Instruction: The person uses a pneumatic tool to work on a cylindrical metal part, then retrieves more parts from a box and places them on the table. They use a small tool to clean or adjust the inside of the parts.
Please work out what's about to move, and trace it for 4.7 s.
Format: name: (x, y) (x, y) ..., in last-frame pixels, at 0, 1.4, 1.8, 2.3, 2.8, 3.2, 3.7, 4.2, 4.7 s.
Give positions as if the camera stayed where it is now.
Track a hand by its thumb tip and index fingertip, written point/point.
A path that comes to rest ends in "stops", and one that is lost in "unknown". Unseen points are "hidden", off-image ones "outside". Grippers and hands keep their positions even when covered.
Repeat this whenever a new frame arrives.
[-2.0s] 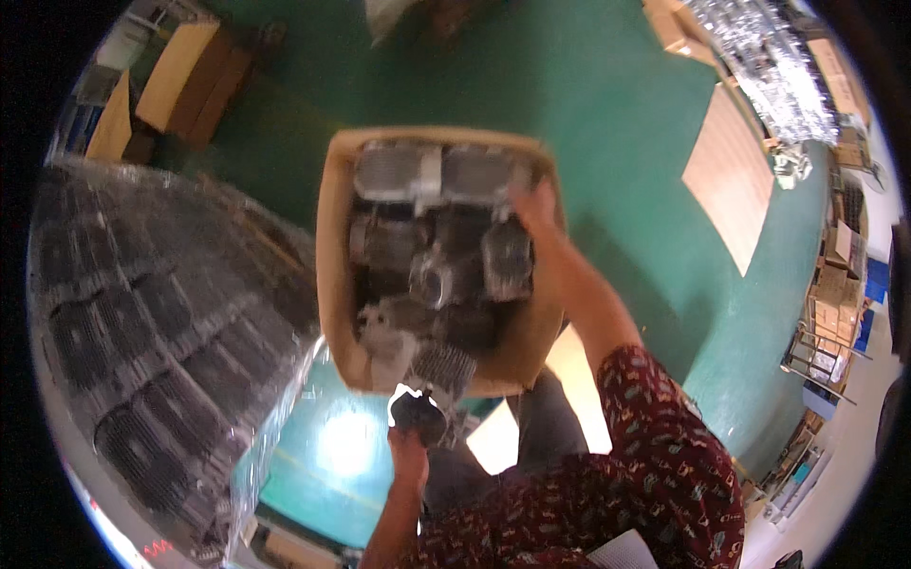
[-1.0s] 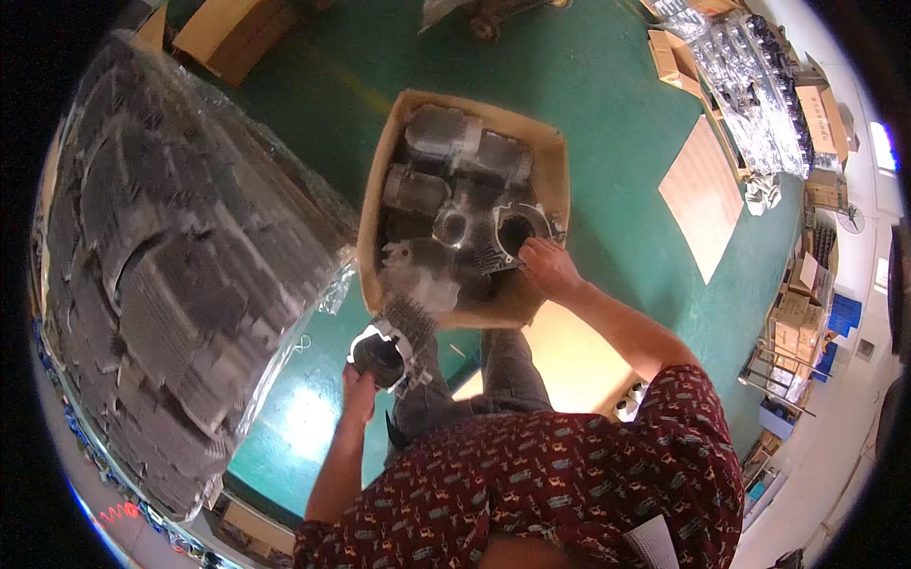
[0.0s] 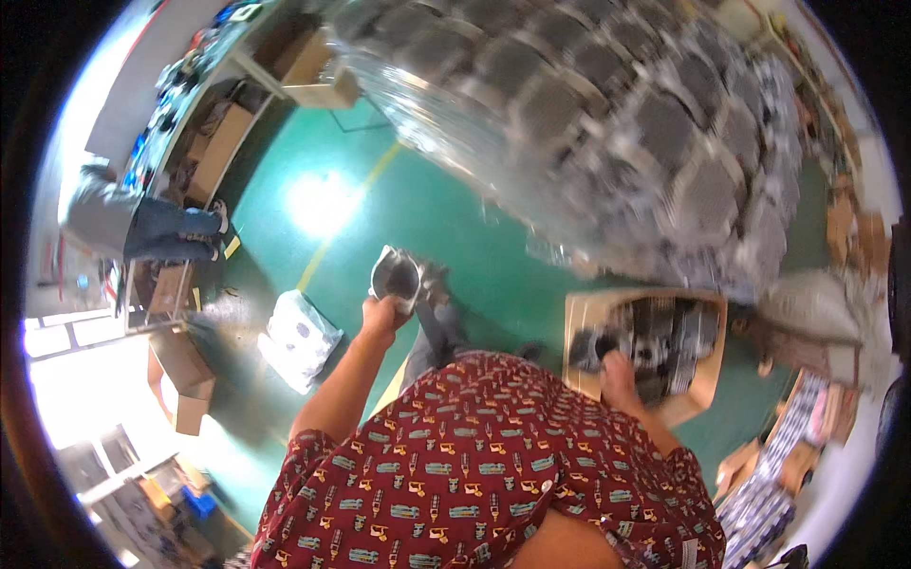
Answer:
finned metal housing: (401, 279) (226, 132) (239, 65) (253, 5) outside outside outside stops
finned metal housing: (595, 350) (360, 132) (304, 66) (317, 14) outside outside outside outside outside
left hand: (396, 299)/(397, 295) (215, 140)/(217, 140) (230, 71)/(230, 71) (248, 11)/(251, 9) outside/(262, 5) outside/(264, 7) (263, 0)/(263, 8) stops
right hand: (604, 373)/(606, 367) (339, 127)/(345, 119) (281, 59)/(288, 51) (301, 6)/(306, 1) outside outside outside outside outside

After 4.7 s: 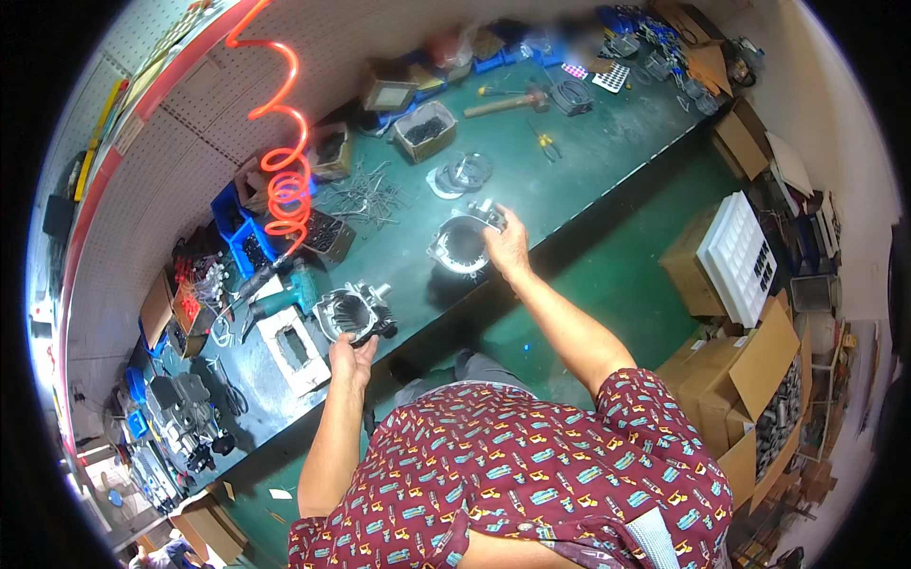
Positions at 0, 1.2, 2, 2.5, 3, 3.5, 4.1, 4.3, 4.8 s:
finned metal housing: (465, 242) (474, 224) stops
left hand: (351, 333)/(355, 327) (322, 331)/(322, 315) (427, 522)/(441, 519) outside outside outside outside outside outside
right hand: (488, 228)/(499, 204) (523, 362)/(531, 358) (348, 522)/(349, 522) (349, 564)/(350, 561) outside outside outside outside outside

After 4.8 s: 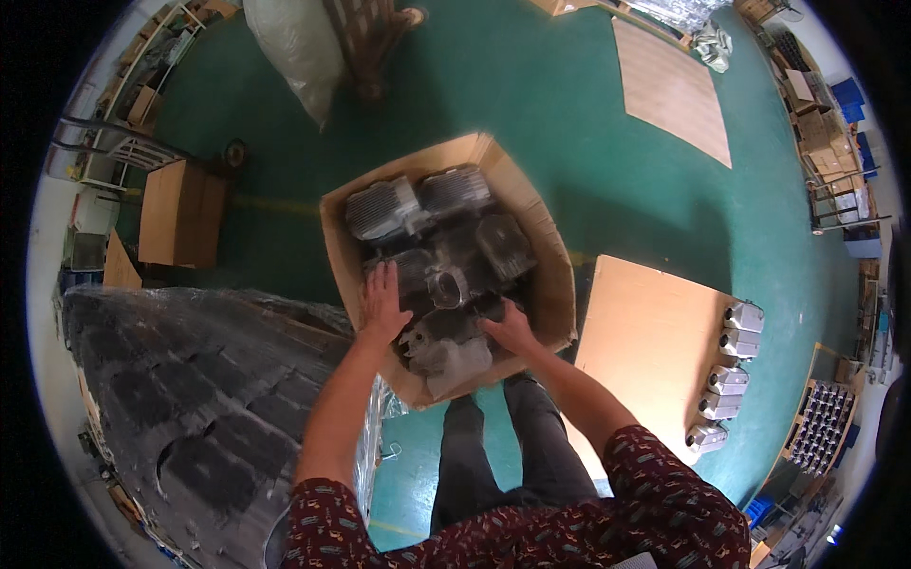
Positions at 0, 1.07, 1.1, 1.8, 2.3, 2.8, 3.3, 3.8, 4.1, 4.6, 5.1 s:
finned metal housing: (382, 209) (409, 233) (405, 241) (443, 541) outside outside outside outside outside outside outside
finned metal housing: (450, 282) (534, 341) (539, 346) (572, 353) (451, 460) outside outside outside outside outside outside
left hand: (407, 313)/(390, 263) (403, 263)/(376, 211) (409, 270)/(375, 220) (451, 544)/(460, 537) outside outside outside outside outside outside outside
right hand: (478, 325)/(503, 298) (556, 362)/(548, 338) (562, 368)/(553, 345) (592, 331)/(578, 318) (444, 439)/(437, 432) outside outside outside outside outside outside

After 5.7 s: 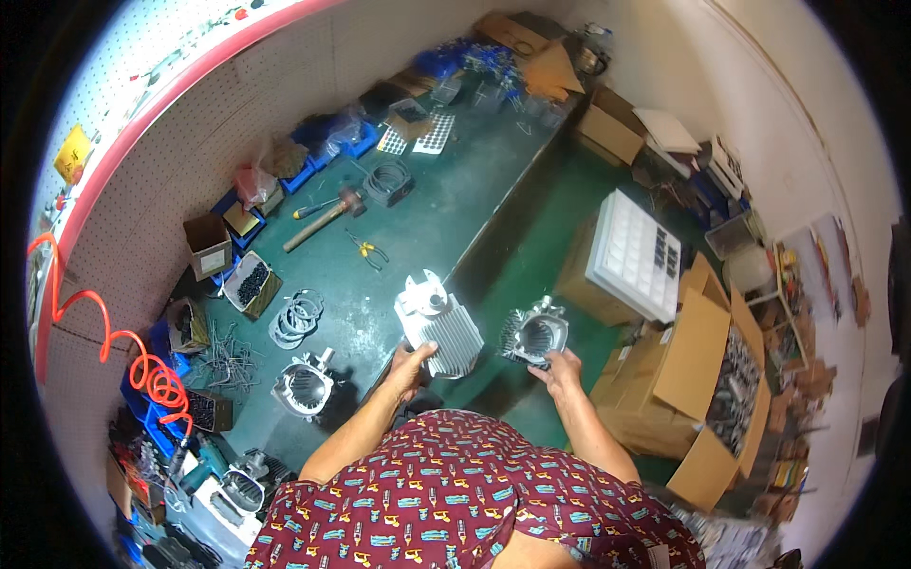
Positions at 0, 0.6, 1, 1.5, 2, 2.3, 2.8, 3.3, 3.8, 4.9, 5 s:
finned metal housing: (440, 327) (405, 257) (418, 240) (436, 220) (437, 219) (437, 214) (444, 201) (431, 202) (395, 211) (400, 265) (400, 265)
finned metal housing: (535, 334) (474, 177) (470, 179) (471, 173) (471, 173) (471, 173) (471, 173) (471, 173) (471, 173) hidden hidden
yellow-handled pliers: (369, 250) (369, 250) (369, 250) (369, 250) (369, 250) (369, 250) (369, 250) (318, 257) stops
left hand: (432, 345)/(425, 335) (405, 302)/(379, 311) (439, 301)/(379, 313) (455, 301)/(390, 305) (457, 303)/(393, 303) (462, 298)/(394, 296) (419, 293)/(398, 262) (365, 254)/(344, 261) (380, 271)/(359, 264) (515, 448)/(513, 456) (505, 462)/(504, 467)
right hand: (546, 353)/(546, 342) (481, 179)/(481, 183) (478, 180)/(480, 204) (445, 250)/(440, 257) (440, 250)/(443, 258) (440, 250)/(446, 253) (471, 246)/(470, 235) (462, 244)/(453, 232) (402, 230)/(389, 229) (372, 367)/(370, 368) (364, 425)/(363, 425)

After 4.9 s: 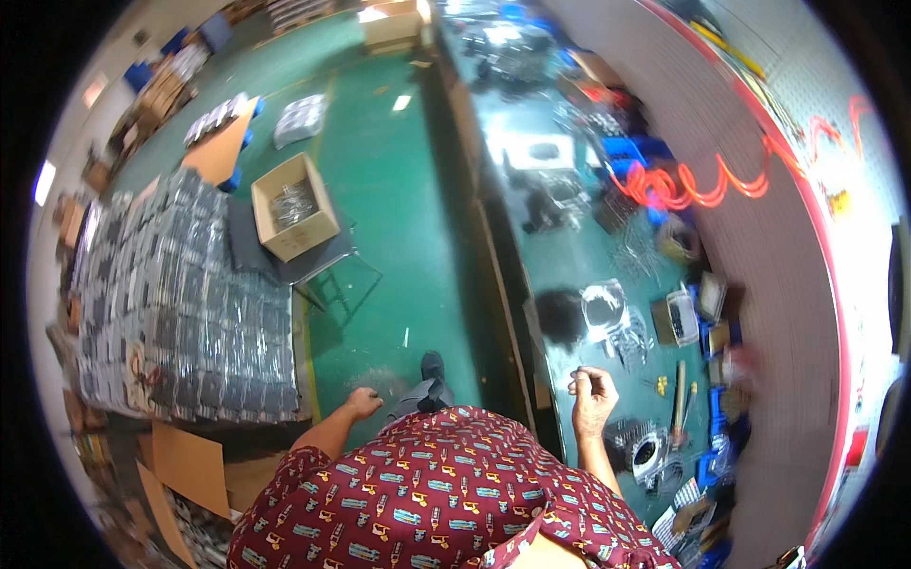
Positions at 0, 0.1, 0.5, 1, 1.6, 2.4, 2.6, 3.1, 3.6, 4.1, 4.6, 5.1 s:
finned metal housing: hidden hidden hidden hidden hidden hidden hidden (145, 250) (145, 250) (144, 254) (135, 230) (165, 177)
left hand: (383, 404)/(375, 394) (381, 386)/(374, 380) (371, 287)/(367, 283) (338, 230)/(335, 235) (273, 146)/(273, 150) (140, 179)/(130, 186) (112, 203)/(100, 208) (96, 248)/(87, 259) (94, 243)/(89, 264) (94, 236)/(89, 255) (97, 231)/(89, 239) (186, 171)/(209, 175)
right hand: (579, 374)/(579, 371) (548, 331)/(546, 329) (472, 208)/(472, 210) (395, 73)/(395, 74) (378, 103)/(385, 104) (212, 121)/(214, 123) (210, 145)/(211, 147) (177, 192)/(179, 192) (156, 246)/(162, 242) (151, 256)/(156, 251) (139, 233)/(141, 234) (170, 192)/(171, 197)

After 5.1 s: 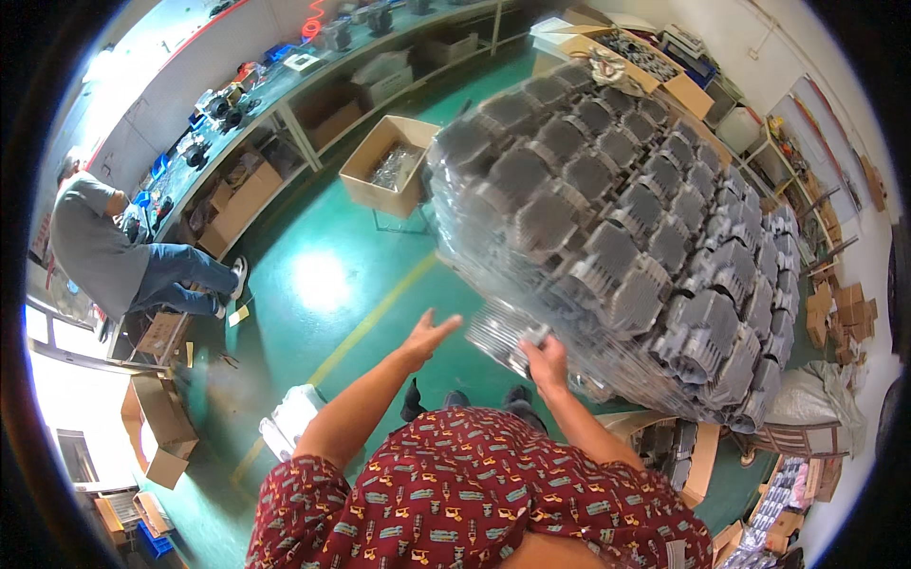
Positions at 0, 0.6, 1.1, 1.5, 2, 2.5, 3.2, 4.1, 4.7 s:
finned metal housing: (510, 337) (300, 192) (253, 121) (273, 82) (324, 41) (386, 25) outside outside outside
left hand: (459, 317)/(434, 311) (268, 215)/(299, 193) (260, 144)/(279, 137) (273, 108)/(302, 111) (323, 61)/(343, 67) (380, 46)/(392, 57) (440, 11)/(447, 14) outside/(459, 3) (439, 5)/(436, 11)
right hand: (522, 342)/(525, 338) (317, 126)/(317, 133) (271, 110)/(284, 120) (279, 88)/(305, 87) (330, 50)/(351, 50) (392, 31)/(407, 34) (450, 11)/(462, 14) outside outside

